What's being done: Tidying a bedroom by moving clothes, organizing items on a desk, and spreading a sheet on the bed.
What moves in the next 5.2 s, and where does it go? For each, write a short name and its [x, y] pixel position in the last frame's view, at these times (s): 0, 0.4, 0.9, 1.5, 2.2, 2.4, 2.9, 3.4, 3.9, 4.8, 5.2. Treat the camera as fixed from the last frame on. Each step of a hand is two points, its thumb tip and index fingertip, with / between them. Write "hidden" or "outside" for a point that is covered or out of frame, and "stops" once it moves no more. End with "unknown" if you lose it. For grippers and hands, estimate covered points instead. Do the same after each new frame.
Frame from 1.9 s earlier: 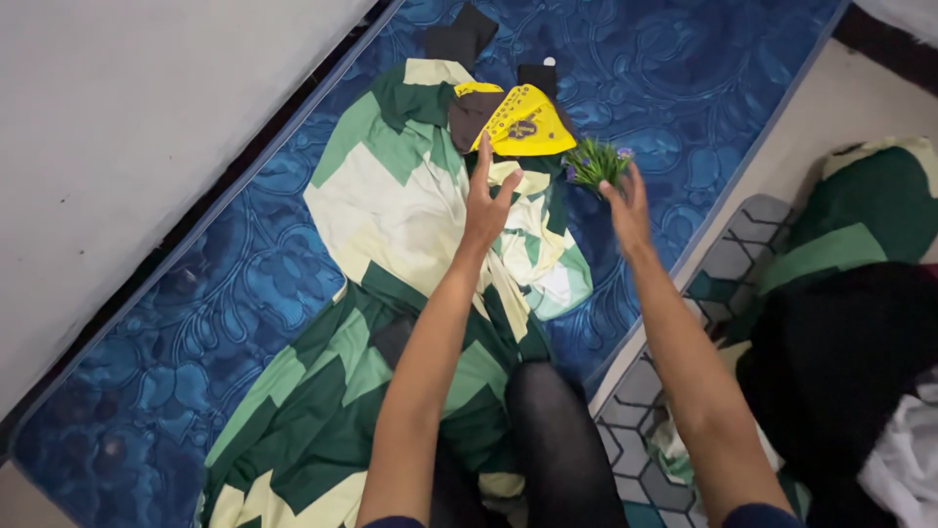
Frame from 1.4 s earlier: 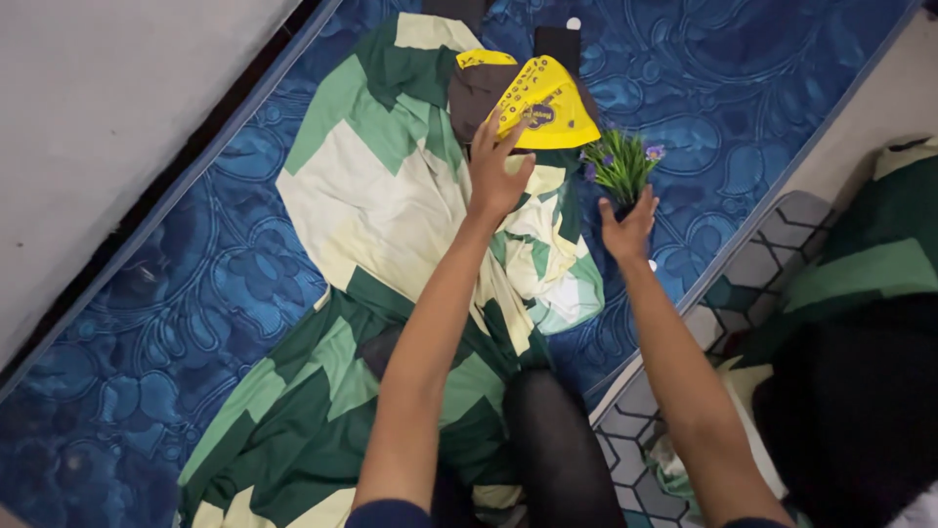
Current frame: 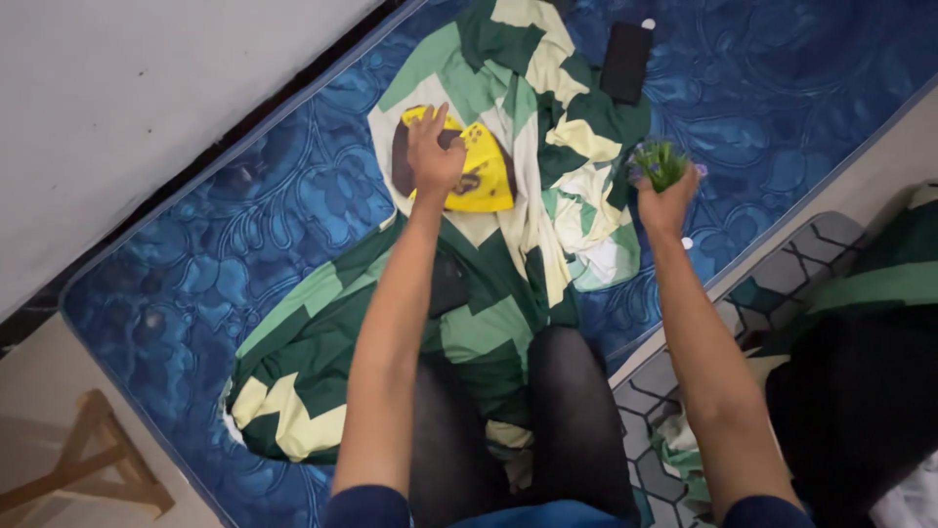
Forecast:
yellow and brown tote bag: [454, 164] [420, 194] stops
long black folding wallet: [626, 62] [626, 62] [617, 41] [589, 50] outside outside outside outside outside hidden hidden
left hand: [456, 140]/[445, 103] [504, 136]/[502, 102] [552, 156]/[553, 119] [531, 146]/[528, 120] [431, 253]/[390, 208] [444, 293]/[395, 241] [415, 372]/[454, 359] [424, 414]/[468, 401] [515, 380]/[523, 317] unknown
right hand: [641, 179]/[682, 155] [622, 134]/[640, 117] [595, 111]/[616, 114] [586, 126]/[601, 127] [480, 250]/[456, 231] [452, 303]/[445, 271] [581, 365]/[551, 346] [629, 440]/[587, 406] [568, 390]/[551, 353] unknown

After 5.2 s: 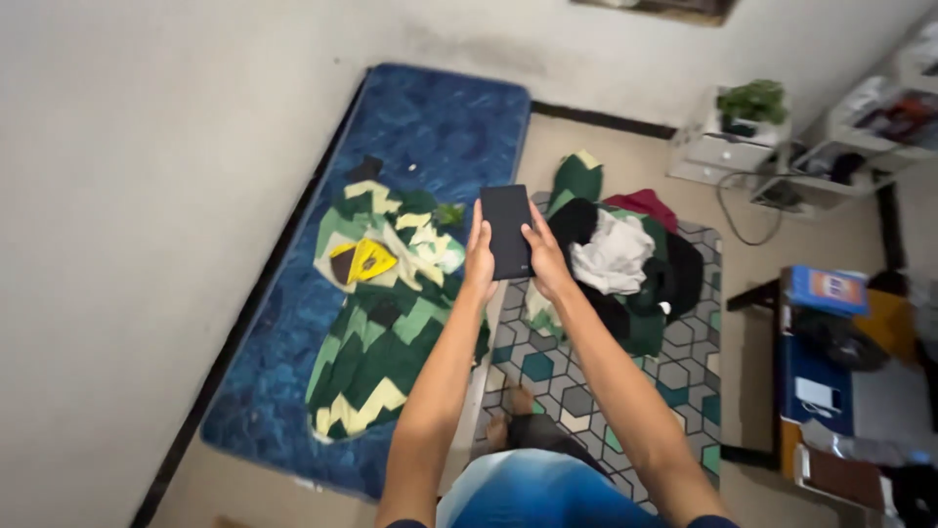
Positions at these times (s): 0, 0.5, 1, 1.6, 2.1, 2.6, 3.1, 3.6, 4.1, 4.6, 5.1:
long black folding wallet: [507, 232] [642, 266] [833, 323] outside outside outside outside outside outside outside outside
left hand: [485, 221]/[481, 200] [623, 249]/[622, 226] [818, 299]/[817, 278] outside outside outside outside outside outside [931, 357]/[937, 355] [911, 284]/[905, 268]
right hand: [523, 227]/[525, 201] [663, 268]/[668, 244] [860, 335]/[862, 310] outside outside outside outside outside outside outside outside

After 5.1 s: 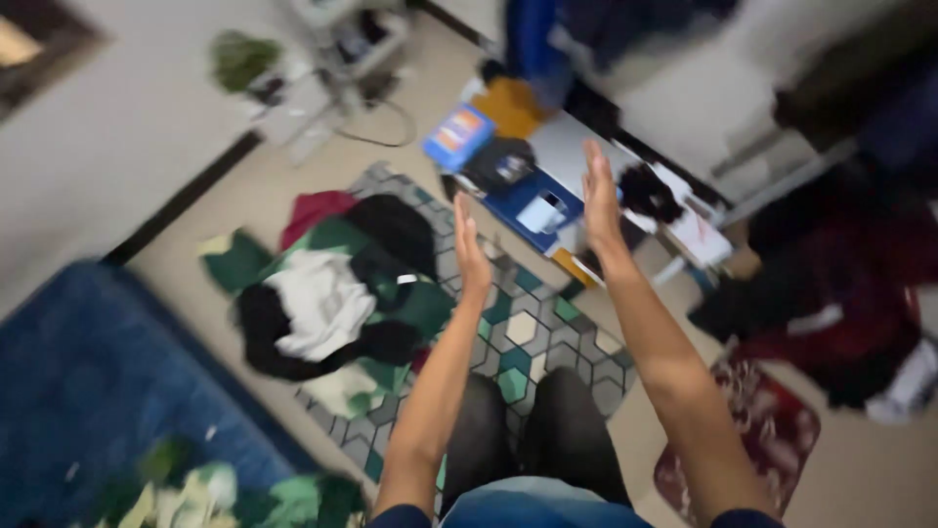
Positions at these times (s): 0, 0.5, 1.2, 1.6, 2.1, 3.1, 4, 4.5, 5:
left hand: [469, 220]/[459, 195] [270, 471]/[256, 428] outside outside outside outside outside outside outside
right hand: [604, 160]/[591, 139] [408, 305]/[380, 279] outside outside outside outside outside outside outside

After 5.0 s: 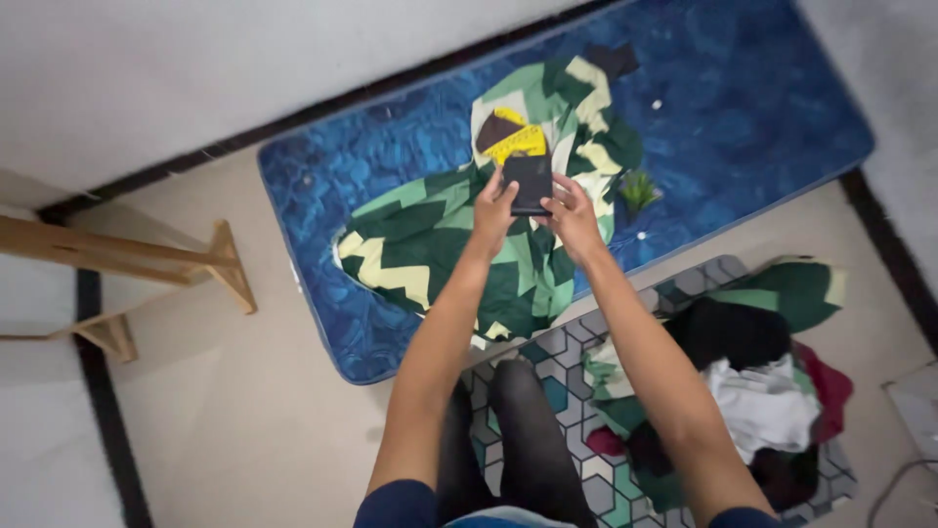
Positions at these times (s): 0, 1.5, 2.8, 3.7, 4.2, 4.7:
small black leather wallet: [528, 185] outside outside outside outside outside
left hand: [515, 183]/[506, 164] outside outside outside outside outside
right hand: [545, 200]/[551, 172] outside outside outside outside outside

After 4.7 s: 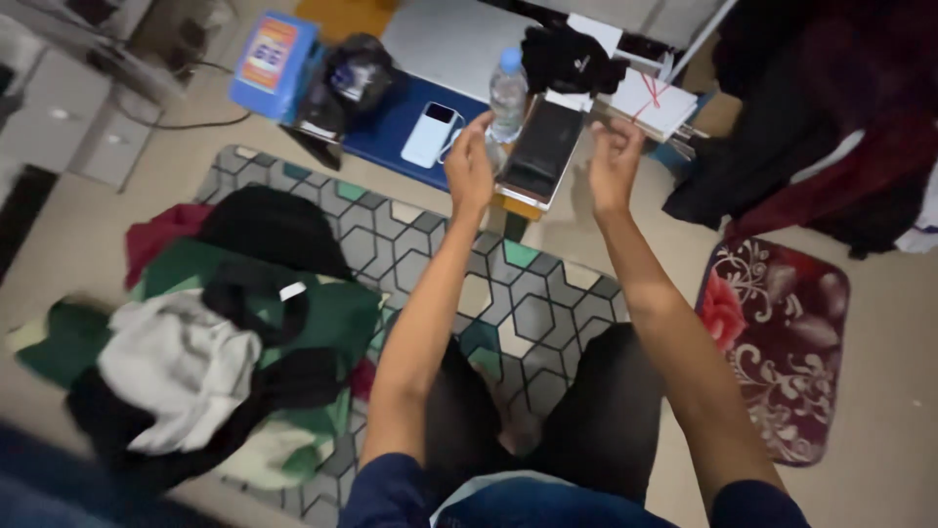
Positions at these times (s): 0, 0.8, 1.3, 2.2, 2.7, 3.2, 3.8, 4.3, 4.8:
left hand: [476, 128]/[489, 114] outside outside outside outside outside outside outside outside
right hand: [600, 127]/[613, 123] outside/[339, 426] outside unknown

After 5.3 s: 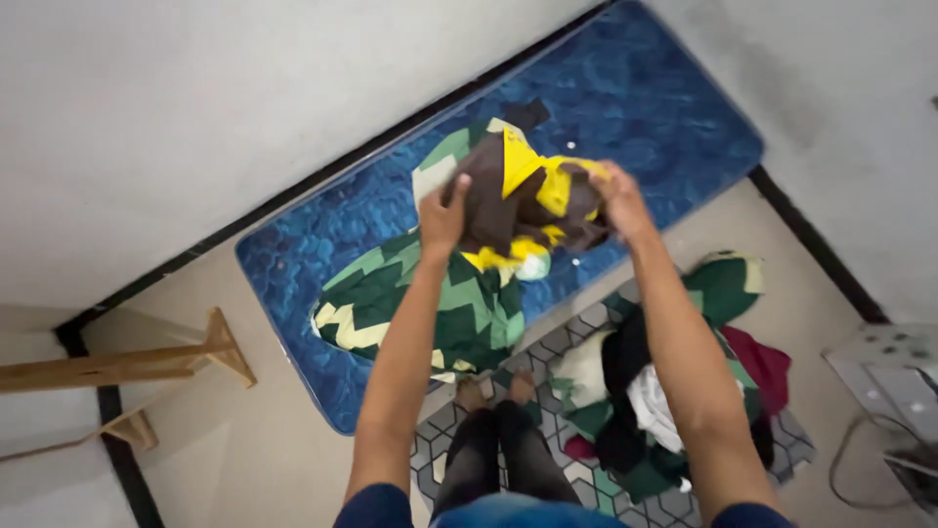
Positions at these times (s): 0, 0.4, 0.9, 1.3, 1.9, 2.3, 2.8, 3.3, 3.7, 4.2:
yellow and brown tote bag: [528, 198] [573, 189] [594, 182] [594, 163] [575, 155] [574, 159] [566, 167] [575, 177] [569, 203] [620, 273]
left hand: [466, 178]/[458, 175] [467, 188]/[471, 187] [531, 215]/[545, 185] [499, 166]/[510, 162] [481, 164]/[454, 161] [508, 157]/[509, 148] [423, 148]/[437, 157] [515, 181]/[519, 192] [573, 199]/[559, 173] [610, 242]/[629, 222]
right hand: [594, 177]/[582, 173] [737, 168]/[677, 145] [613, 187]/[616, 164] [665, 160]/[666, 137] [679, 130]/[671, 118] [666, 137]/[650, 136] [704, 161]/[699, 175] [647, 169]/[635, 164] [600, 195]/[565, 188] [657, 301]/[690, 237]

